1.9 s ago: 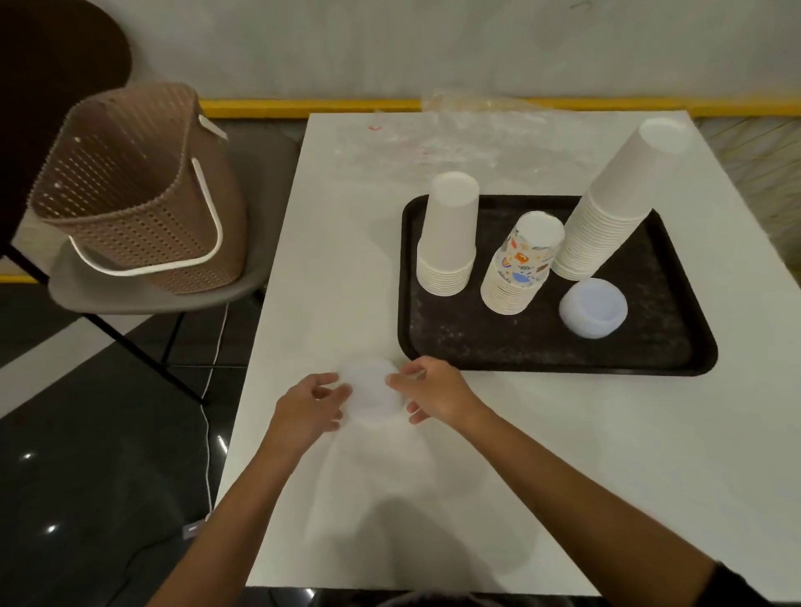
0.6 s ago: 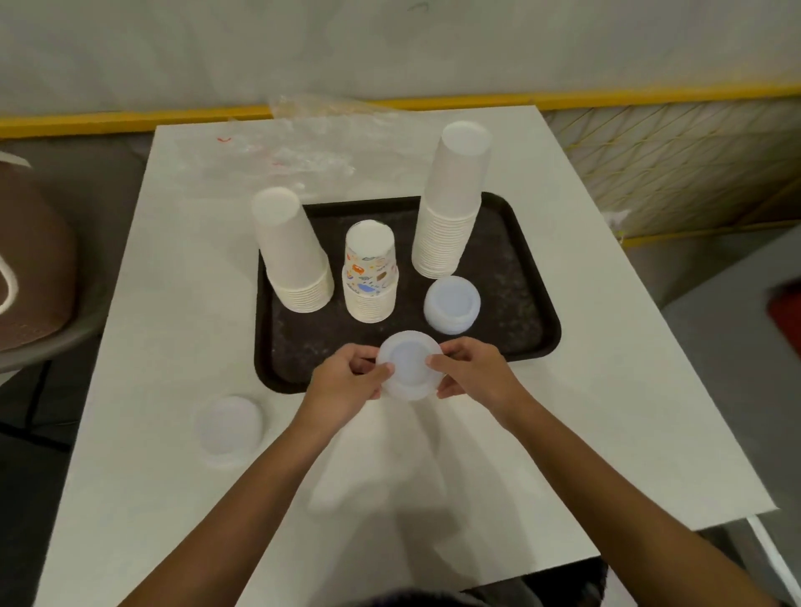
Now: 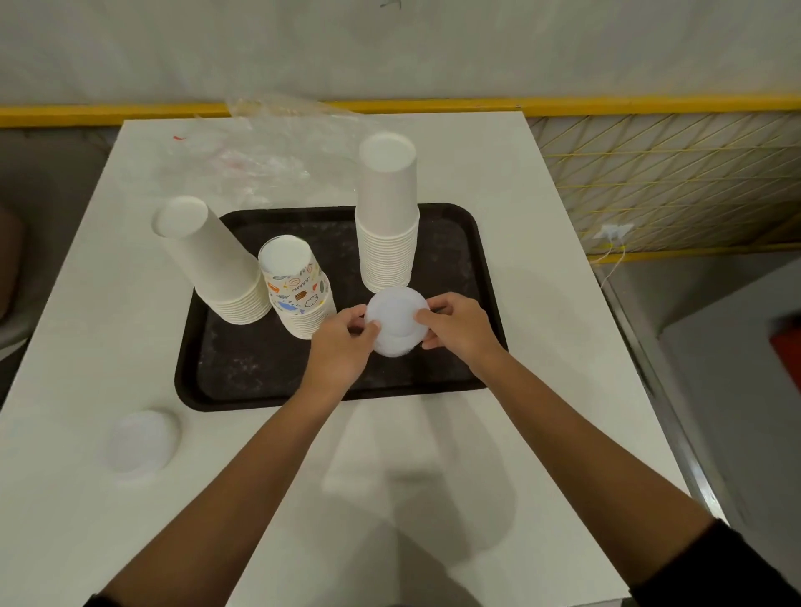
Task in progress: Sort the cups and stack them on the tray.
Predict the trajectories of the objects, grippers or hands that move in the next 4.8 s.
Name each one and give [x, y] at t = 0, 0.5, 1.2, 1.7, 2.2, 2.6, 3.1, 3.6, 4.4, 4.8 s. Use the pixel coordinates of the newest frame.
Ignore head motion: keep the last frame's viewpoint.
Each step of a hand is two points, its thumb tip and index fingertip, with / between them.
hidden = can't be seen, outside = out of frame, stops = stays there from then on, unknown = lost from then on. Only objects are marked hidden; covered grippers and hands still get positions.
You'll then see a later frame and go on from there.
small bunch of translucent lids: [141, 443] [141, 443] [145, 441] [148, 439] [151, 438] [178, 434] [271, 399] [394, 324] [395, 315] [396, 315]
left hand: [377, 316]/[366, 299] [375, 340]/[359, 316] [192, 407]/[208, 391] [112, 449]/[99, 421] [114, 453]/[122, 430] [139, 444]/[146, 425] [239, 401]/[243, 381] [370, 322]/[366, 306] [333, 356]/[335, 338] [216, 385]/[228, 369]
right hand: [414, 309]/[422, 299] [417, 308]/[431, 298] [269, 398]/[280, 389] [152, 442]/[186, 419] [155, 442]/[179, 419] [183, 434]/[205, 413] [279, 398]/[298, 379] [410, 321]/[423, 306] [410, 317]/[424, 313] [290, 378]/[302, 375]

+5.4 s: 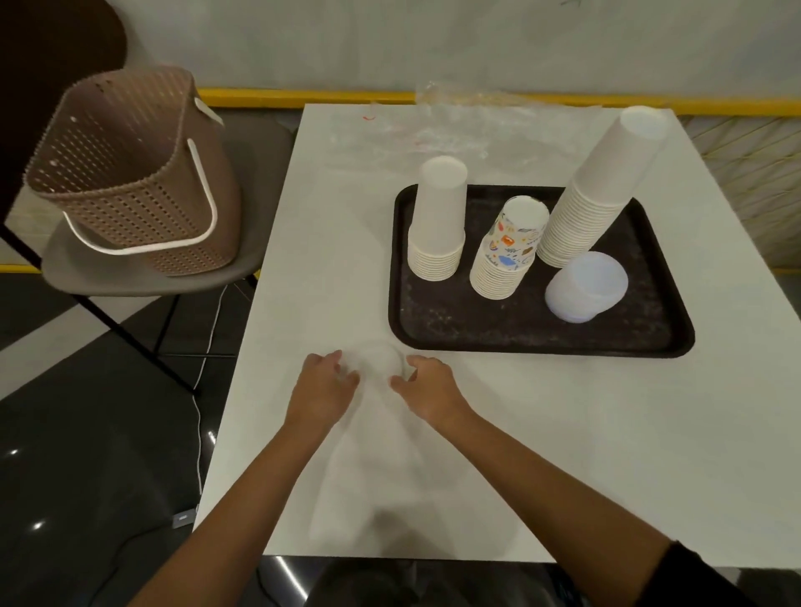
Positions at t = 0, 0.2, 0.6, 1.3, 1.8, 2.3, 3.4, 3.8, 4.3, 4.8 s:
stack of patterned paper cups: [509, 248] [509, 248] [509, 248] [509, 248] [509, 248] [509, 248] [509, 248] [508, 247] [470, 265] [439, 272]
single translucent lid: [377, 365] [373, 365] [368, 371] [502, 343] [603, 275] [594, 278] hidden hidden hidden hidden
left hand: [353, 365]/[339, 349] [352, 371]/[346, 355] [345, 379]/[342, 354] [489, 339]/[479, 320] [589, 264]/[575, 237] [584, 275]/[567, 247] [451, 262]/[429, 239] [432, 237]/[402, 205] [409, 266]/[409, 252] [435, 297]/[421, 244]
right hand: [390, 373]/[404, 359] [381, 372]/[394, 356] [385, 375]/[390, 354] [518, 349]/[525, 337] [621, 271]/[631, 257] [613, 269]/[616, 258] [507, 245]/[548, 194] [484, 250]/[534, 200] [453, 262]/[481, 222] [455, 230]/[475, 212]

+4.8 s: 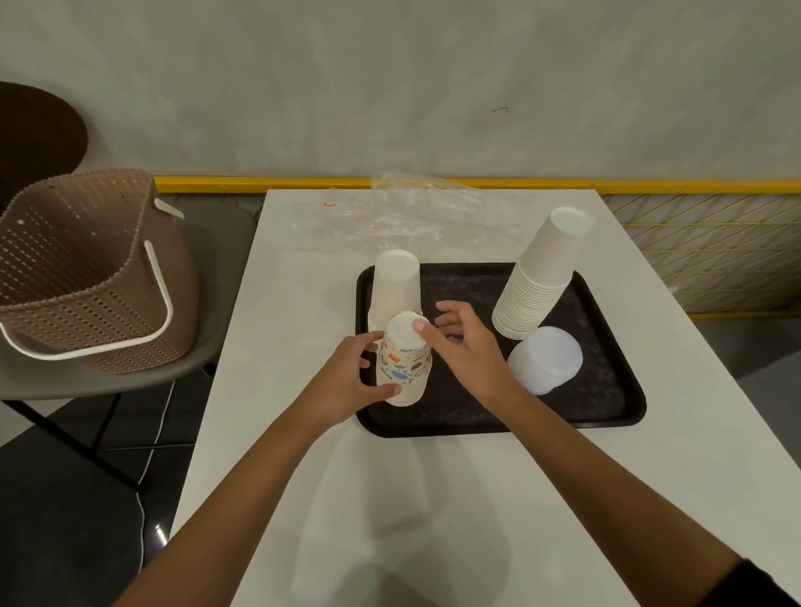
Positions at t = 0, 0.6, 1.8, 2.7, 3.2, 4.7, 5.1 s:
tall stack of white cups: [541, 274] [541, 274] [502, 281] [473, 312] stops
stack of translucent lids: [544, 360] [544, 360] [544, 360] [544, 360] [548, 360] [605, 374] [605, 374]
left hand: [400, 386]/[383, 331] [430, 367]/[396, 314] [412, 361]/[383, 310] [444, 350]/[443, 330] [543, 360]/[509, 359] [627, 309]/[609, 293] [496, 215]/[507, 196]
right hand: [415, 321]/[433, 300] [449, 286]/[457, 268] [480, 284]/[517, 253] [494, 329]/[525, 278] [564, 339]/[571, 334] [621, 284]/[617, 272] [547, 253]/[540, 245]

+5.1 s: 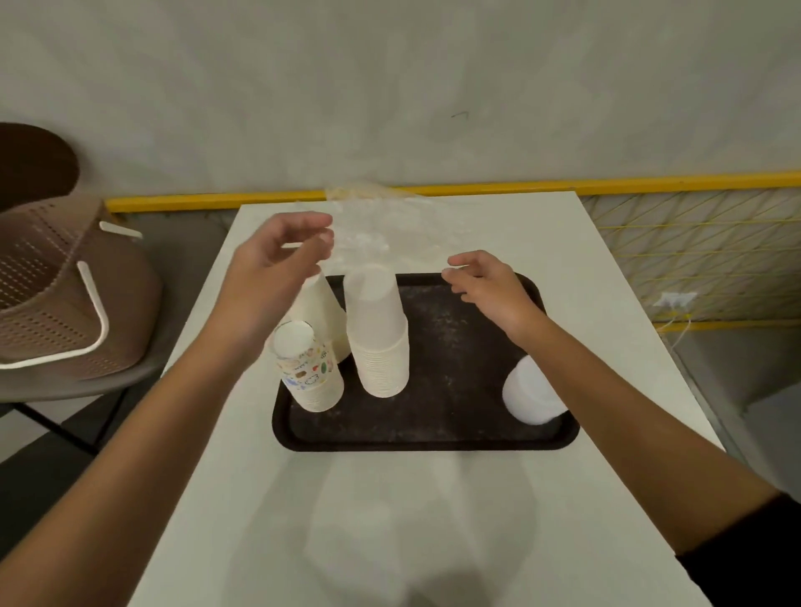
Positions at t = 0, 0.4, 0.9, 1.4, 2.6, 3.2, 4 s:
stack of patterned paper cups: [307, 367] [307, 367] [307, 367] [307, 367] [303, 364] [307, 364] [315, 329]
tall stack of white cups: [377, 330] [377, 330] [377, 330] [377, 330] [377, 330] [377, 330] [380, 306]
short stack of white cups: [318, 313] [313, 305] [350, 288] [408, 283] [451, 331] [459, 324] [459, 324]
left hand: [330, 235]/[335, 216] [320, 309]/[292, 255] [361, 282]/[353, 241] [362, 255]/[359, 237] [319, 373]/[300, 325] [322, 376]/[297, 328] [328, 336]/[306, 295]
right hand: [443, 267]/[446, 258] [410, 265]/[412, 261] [377, 288]/[380, 261] [383, 292]/[405, 252] [430, 333]/[468, 290] [348, 310]/[402, 248] [349, 302]/[398, 261]

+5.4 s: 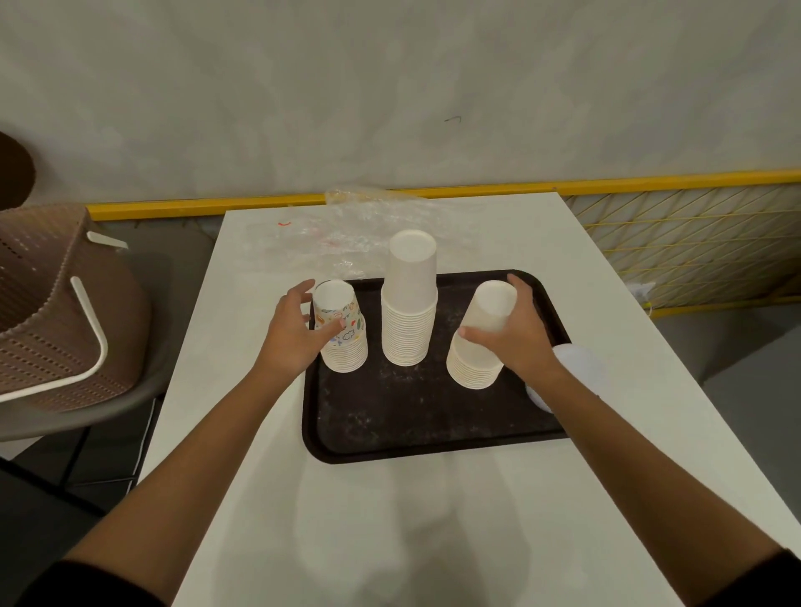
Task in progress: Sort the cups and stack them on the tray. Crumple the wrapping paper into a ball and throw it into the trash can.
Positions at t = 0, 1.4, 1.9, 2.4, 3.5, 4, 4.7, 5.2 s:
short stack of white cups: [482, 334] [475, 311] stops
stack of translucent lids: [566, 377] [566, 377] [566, 377] [566, 377] [547, 365] stops
left hand: [346, 321]/[314, 278] [347, 334]/[316, 315] [364, 353]/[344, 337] [485, 378]/[473, 371] [535, 359]/[514, 360] [534, 352]/[508, 358] [533, 342]/[510, 346] [540, 282]/[542, 282]
right hand: [458, 326]/[505, 273] [472, 326]/[514, 270] [458, 313]/[489, 262] [577, 340]/[591, 327] [556, 351]/[556, 351] [554, 345]/[556, 350] [562, 322]/[567, 319] [589, 205]/[576, 209]

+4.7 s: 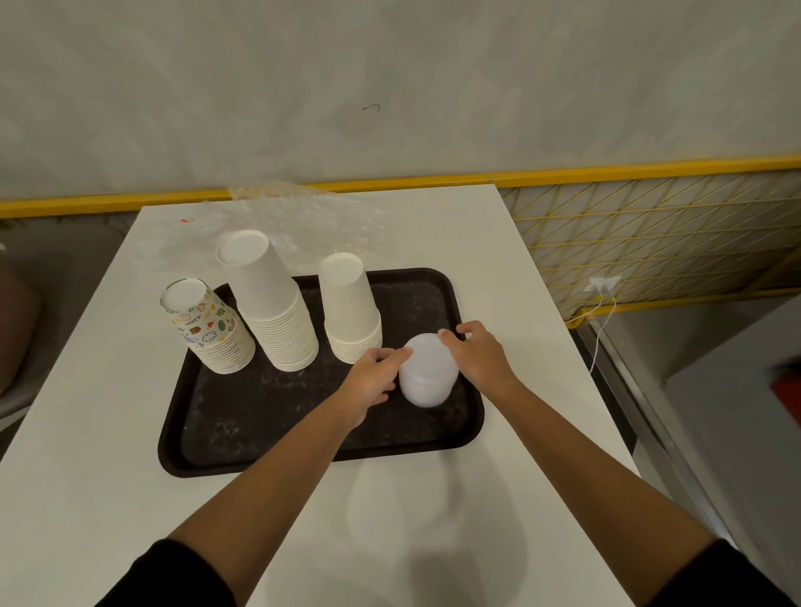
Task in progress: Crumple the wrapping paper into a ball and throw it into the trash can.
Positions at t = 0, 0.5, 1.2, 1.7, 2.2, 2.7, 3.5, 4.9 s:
clear plastic wrapping: [290, 217] [290, 217] [290, 217] [290, 217] [279, 183] [167, 85] [209, 175] outside
left hand: [409, 348]/[396, 350] [338, 290]/[345, 289] [191, 179]/[198, 174] [230, 203]/[233, 192] [231, 185]/[219, 149] [181, 131]/[135, 48] [150, 124]/[200, 151] outside/[517, 597]
right hand: [442, 326]/[457, 321] [413, 202]/[418, 206] [283, 178]/[305, 151] [339, 240]/[347, 194] [335, 137]/[331, 134] [218, 7]/[231, 9] [190, 221]/[227, 123] outside

